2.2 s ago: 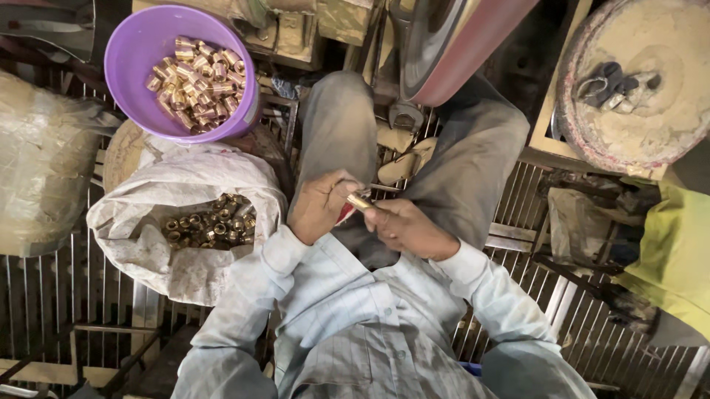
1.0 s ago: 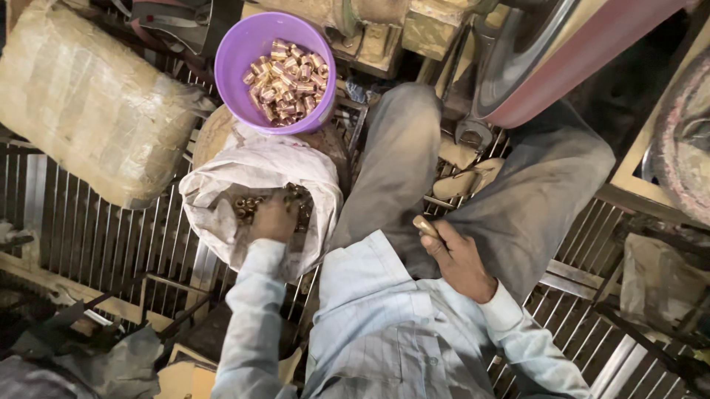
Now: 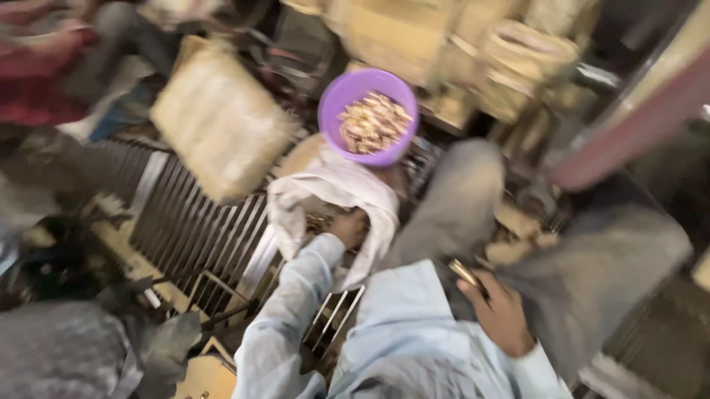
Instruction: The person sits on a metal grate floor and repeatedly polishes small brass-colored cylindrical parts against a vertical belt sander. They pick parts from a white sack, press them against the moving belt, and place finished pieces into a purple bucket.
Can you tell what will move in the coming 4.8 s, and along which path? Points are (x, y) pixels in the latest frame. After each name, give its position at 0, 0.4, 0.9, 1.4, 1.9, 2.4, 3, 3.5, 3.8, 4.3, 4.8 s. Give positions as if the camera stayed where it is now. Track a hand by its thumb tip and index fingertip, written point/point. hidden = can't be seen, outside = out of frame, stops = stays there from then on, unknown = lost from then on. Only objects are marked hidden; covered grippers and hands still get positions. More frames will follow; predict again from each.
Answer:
brass holding rod: (467, 276) (481, 276) (461, 272) (460, 270) (488, 285) (494, 285) (519, 300) (536, 294) (549, 254) (570, 208) (567, 213)
small brass fitting: hidden hidden (429, 253) (438, 252) (471, 264) (482, 265) (499, 276) (507, 267) (529, 242) (551, 199) (548, 202)
left hand: (367, 230)/(367, 212) (366, 232)/(362, 218) (431, 267)/(437, 245) (444, 268)/(447, 249) (473, 265)/(481, 264) (462, 232)/(479, 230) (437, 241)/(436, 212) (500, 277)/(517, 249) (521, 250)/(532, 239) (548, 207)/(550, 213) (548, 206)/(549, 214)
right hand: (464, 285)/(471, 276) (465, 276)/(467, 265) (451, 274)/(460, 266) (467, 291)/(472, 271) (480, 296)/(491, 280) (503, 296)/(483, 297) (510, 310)/(504, 297) (522, 297)/(528, 287) (549, 266)/(562, 250) (572, 221)/(582, 207) (568, 217)/(570, 209)

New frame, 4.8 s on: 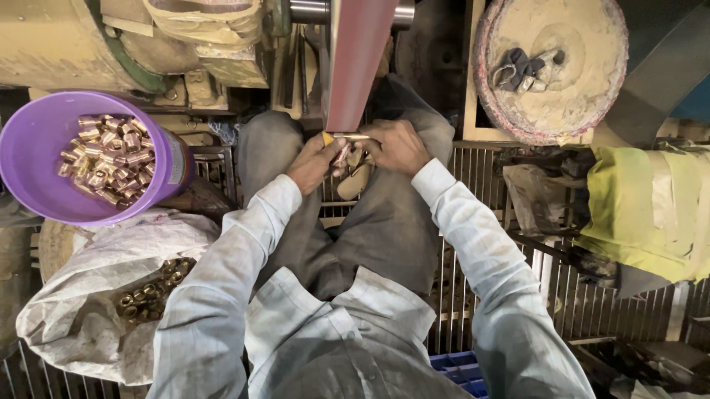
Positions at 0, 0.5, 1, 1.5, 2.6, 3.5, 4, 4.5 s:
brass holding rod: (358, 137) (355, 133) (358, 134) (355, 134) (354, 135) (355, 134) (356, 133) (367, 210)
small brass fitting: (339, 136) (338, 132) (337, 133) (338, 133) (337, 134) (339, 134) (338, 133) (344, 208)
left hand: (343, 139)/(349, 144) (343, 139)/(349, 139) (345, 138)/(349, 140) (346, 139)/(353, 139) (345, 141)/(351, 140) (346, 139)/(352, 139) (345, 138)/(352, 143) (348, 217)/(354, 189)
right hand: (361, 142)/(359, 132) (366, 139)/(361, 124) (362, 140)/(356, 130) (358, 139)/(356, 129) (368, 140)/(361, 126) (358, 137)/(356, 130) (358, 130)/(366, 144) (370, 221)/(373, 199)

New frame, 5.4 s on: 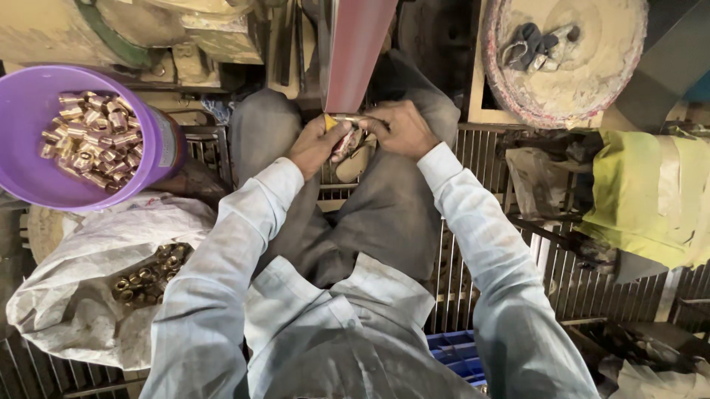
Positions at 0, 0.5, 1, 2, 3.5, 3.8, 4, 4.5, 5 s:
right hand: (363, 121)/(361, 115) (359, 120)/(360, 115) (364, 125)/(363, 110) (362, 117)/(362, 119) (364, 117)/(363, 112) (362, 106)/(372, 125) (363, 104)/(367, 124) (365, 120)/(360, 105) (359, 119)/(360, 130)

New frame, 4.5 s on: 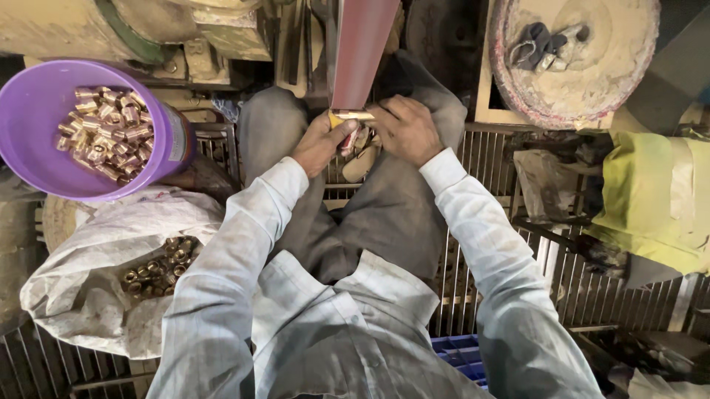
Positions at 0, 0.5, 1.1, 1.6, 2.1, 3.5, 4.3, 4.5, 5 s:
brass holding rod: (362, 116) (361, 121) (338, 236) (279, 234) (305, 241) (319, 247) (420, 266) (420, 260) (389, 248)
small brass fitting: (344, 115) (344, 119) (315, 228) (259, 222) hidden hidden hidden hidden hidden
small brass fitting: hidden hidden hidden hidden hidden (195, 269) (352, 257) (353, 257) (363, 244)
left hand: (356, 122)/(361, 119) (356, 128)/(362, 124) (319, 248)/(321, 201) (251, 214)/(262, 211) (46, 137)/(33, 138) (203, 277)/(197, 266) (343, 267)/(353, 244) (344, 265)/(357, 243) (355, 254)/(368, 230)
right hand: (375, 122)/(370, 107) (368, 120)/(369, 131) (349, 238)/(348, 225) (283, 246)/(287, 226) (310, 251)/(312, 233) (324, 263)/(317, 256) (419, 282)/(414, 259) (424, 274)/(420, 252) (388, 263)/(394, 238)

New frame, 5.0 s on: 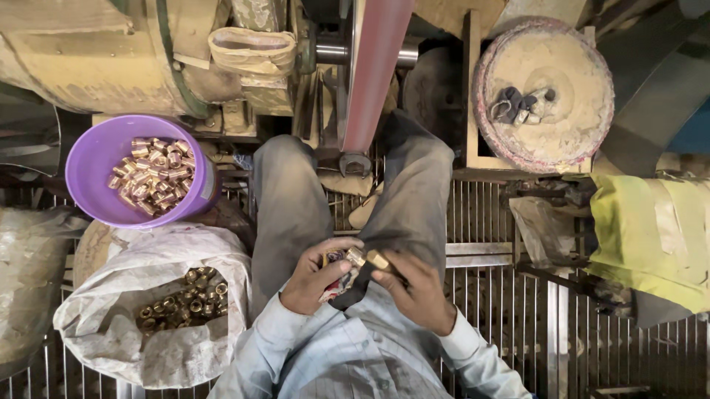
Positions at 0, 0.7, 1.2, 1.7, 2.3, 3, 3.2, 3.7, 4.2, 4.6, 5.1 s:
brass holding rod: (379, 262) (365, 259) (369, 282) (361, 299) (358, 309) (356, 284) (354, 283) (355, 280) (368, 265) (379, 264) (374, 243)
small brass fitting: (355, 257) (346, 248) (352, 286) (347, 311) (343, 318) (339, 282) (340, 280) (341, 273) (344, 250) (354, 251) (353, 239)
left hand: (347, 265)/(360, 246) (341, 257)/(348, 241) (347, 300)/(353, 279) (344, 314)/(349, 296) (340, 319)/(342, 303) (335, 291)/(337, 273) (335, 284)/(342, 268) (340, 281)/(345, 267) (328, 259)/(328, 237) (297, 261)/(278, 234) (333, 249)/(332, 227)
right hand: (378, 276)/(383, 252) (369, 273)/(375, 250) (383, 285)/(375, 269) (380, 303)/(367, 288) (367, 313)/(361, 300) (359, 299)/(362, 276) (361, 297)/(363, 276) (356, 292)/(358, 272) (357, 270)/(358, 251) (374, 268)/(379, 249) (377, 258)/(378, 235)

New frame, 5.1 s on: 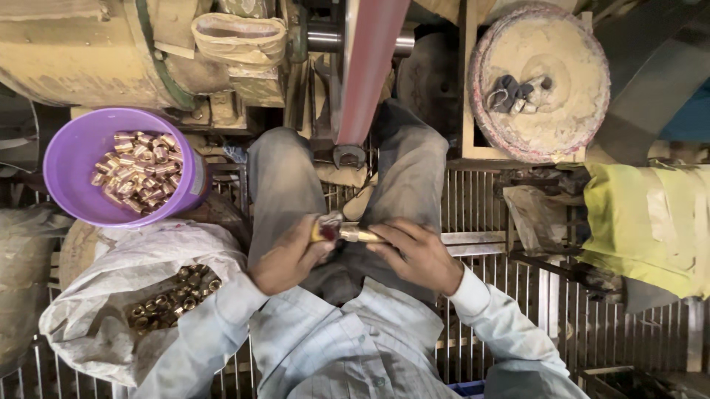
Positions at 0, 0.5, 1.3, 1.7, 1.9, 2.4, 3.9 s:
brass holding rod: (369, 236) (364, 179) (363, 144) (364, 143) (365, 169) (361, 152) (358, 147)
small brass fitting: (348, 233) (347, 179) (345, 143) (344, 143) (349, 167) (343, 151) (343, 147)
left hand: (328, 243)/(327, 220) (348, 188)/(354, 182) (347, 147)/(352, 156) (347, 151)/(352, 159) (350, 177)/(349, 160) (349, 159)/(354, 155) (350, 158)/(356, 152)
right hand: (373, 251)/(374, 228) (368, 187)/(367, 171) (363, 148)/(361, 139) (359, 151)/(358, 145) (366, 168)/(369, 180) (364, 160)/(364, 148) (365, 154)/(365, 139)

